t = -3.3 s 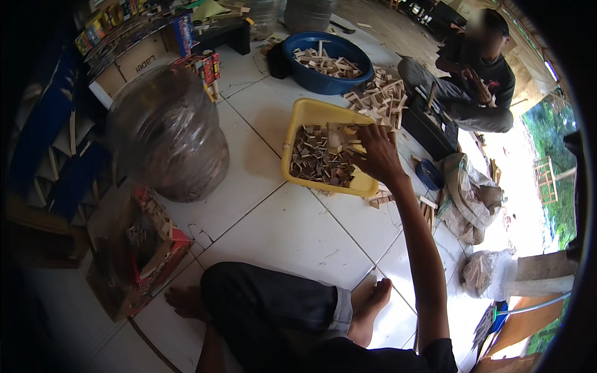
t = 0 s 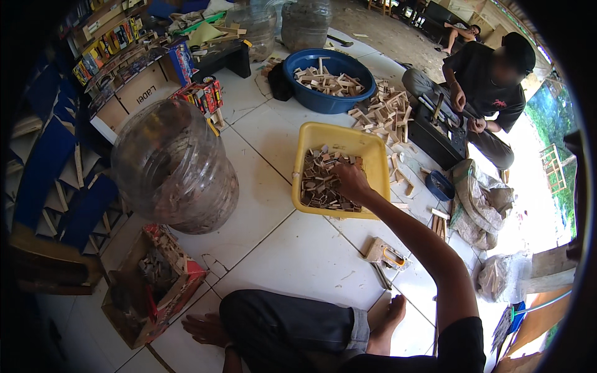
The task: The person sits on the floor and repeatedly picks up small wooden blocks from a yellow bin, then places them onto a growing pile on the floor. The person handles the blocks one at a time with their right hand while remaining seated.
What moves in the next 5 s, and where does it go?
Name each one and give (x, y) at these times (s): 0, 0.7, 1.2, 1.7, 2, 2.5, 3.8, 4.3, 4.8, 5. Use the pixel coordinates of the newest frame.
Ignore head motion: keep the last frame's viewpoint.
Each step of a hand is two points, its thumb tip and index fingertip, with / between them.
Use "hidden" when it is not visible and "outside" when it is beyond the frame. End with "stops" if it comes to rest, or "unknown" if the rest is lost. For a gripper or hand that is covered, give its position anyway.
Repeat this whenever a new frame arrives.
handful of small wooden blocks: (336, 175) (359, 179) (338, 223) (321, 257) stops
handful of small wooden blocks: hidden hidden hidden hidden hidden hidden (368, 174) (370, 182) (365, 206) (348, 242)
right hand: (334, 190)/(333, 170) (346, 183)/(346, 169) (333, 234)/(327, 220) (338, 238)/(332, 236) (330, 257)/(326, 252) (334, 256)/(331, 252) (365, 169)/(361, 160) (380, 164)/(363, 164) (367, 197)/(356, 194) (346, 239)/(342, 234)

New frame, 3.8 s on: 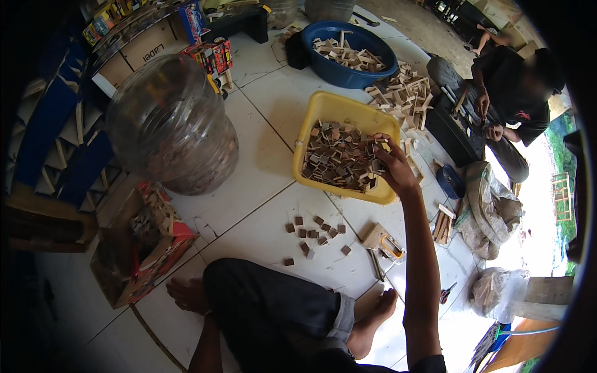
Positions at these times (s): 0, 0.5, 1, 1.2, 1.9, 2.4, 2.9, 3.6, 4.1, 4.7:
handful of small wooden blocks: (378, 154) (379, 163) (369, 187) (346, 223) hidden hidden hidden hidden hidden hidden
handful of small wooden blocks: hidden hidden hidden hidden hidden hidden hidden hidden (327, 164) (362, 155)
right hand: (375, 149)/(373, 138) (391, 145)/(374, 143) (372, 178)/(362, 172) (344, 219)/(341, 214) (342, 233)/(331, 230) (335, 246)/(325, 241) (322, 285)/(316, 279) (333, 173)/(333, 143) (324, 178)/(322, 156) (354, 159)/(356, 149)

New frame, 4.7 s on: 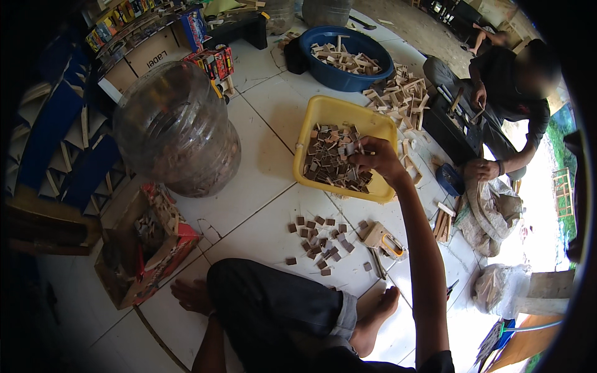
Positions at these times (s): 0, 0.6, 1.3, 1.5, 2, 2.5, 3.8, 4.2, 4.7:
handful of small wooden blocks: (360, 156) (342, 226) (330, 243) hidden hidden hidden hidden hidden hidden
right hand: (353, 160)/(354, 150) (339, 230)/(337, 223) (348, 226)/(342, 222) (336, 238)/(334, 227) (324, 246)/(325, 230) (321, 246)/(318, 236) (344, 200)/(342, 185) (324, 182)/(326, 149) (330, 172)/(329, 151)

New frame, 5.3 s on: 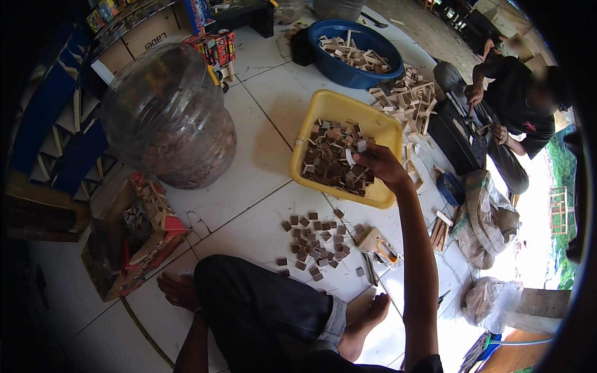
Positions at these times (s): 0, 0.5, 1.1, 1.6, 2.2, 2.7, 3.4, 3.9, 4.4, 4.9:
handful of small wooden blocks: (359, 155) (327, 238) hidden hidden hidden hidden hidden hidden hidden hidden
orange-brown square wooden block: hidden hidden (315, 265) (315, 265) (306, 251) (340, 145) hidden hidden hidden hidden
right hand: (354, 157)/(354, 156) (342, 238)/(340, 213) (377, 182)/(372, 171) (355, 190)/(345, 186) (313, 262)/(312, 253) (348, 212)/(348, 198) (330, 280)/(320, 276) (346, 271)/(346, 269) (330, 244)/(335, 243) (298, 280)/(298, 269)

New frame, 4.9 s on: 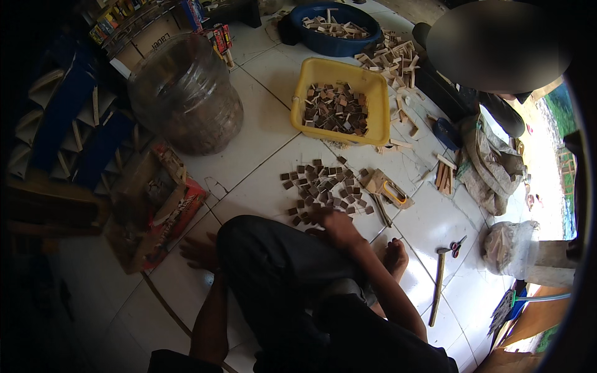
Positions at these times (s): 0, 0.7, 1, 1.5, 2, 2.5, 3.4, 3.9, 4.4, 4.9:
handful of small wooden blocks: hidden hidden hidden hidden hidden hidden (319, 122) (326, 122) (363, 109) (337, 177)
left hand: (205, 234)/(184, 238) (204, 236)/(184, 238) (206, 235)/(184, 239) (205, 234)/(184, 238) (196, 230)/(175, 241) (199, 239)/(179, 245) (194, 238)/(177, 244) (193, 238)/(175, 247) (195, 231)/(177, 239) (192, 238)/(176, 245)
right hand: (313, 228)/(311, 218) (306, 260)/(303, 252) (317, 271)/(316, 263) (292, 225)/(285, 215) (365, 154)/(363, 153) (325, 133)/(311, 105) (323, 136)/(316, 117) (325, 131)/(320, 119) (353, 121)/(354, 105) (358, 174)/(348, 163)

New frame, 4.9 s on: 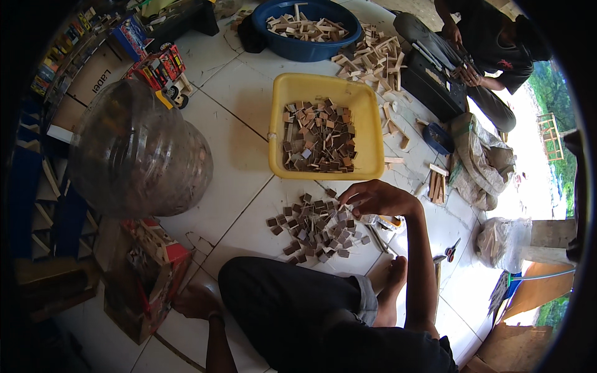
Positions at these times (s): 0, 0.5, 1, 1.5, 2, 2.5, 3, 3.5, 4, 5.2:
handful of small wooden blocks: hidden hidden hidden hidden (326, 146) (328, 153) (354, 135) (333, 204) hidden hidden
right hand: (353, 214)/(341, 202) (320, 219)/(315, 216) (326, 203)/(314, 203) (328, 120)/(329, 107) (329, 161)/(324, 131) (327, 166)/(325, 148) (349, 142)/(348, 125) (345, 206)/(334, 196) (314, 220)/(307, 210) (293, 242)/(284, 231)

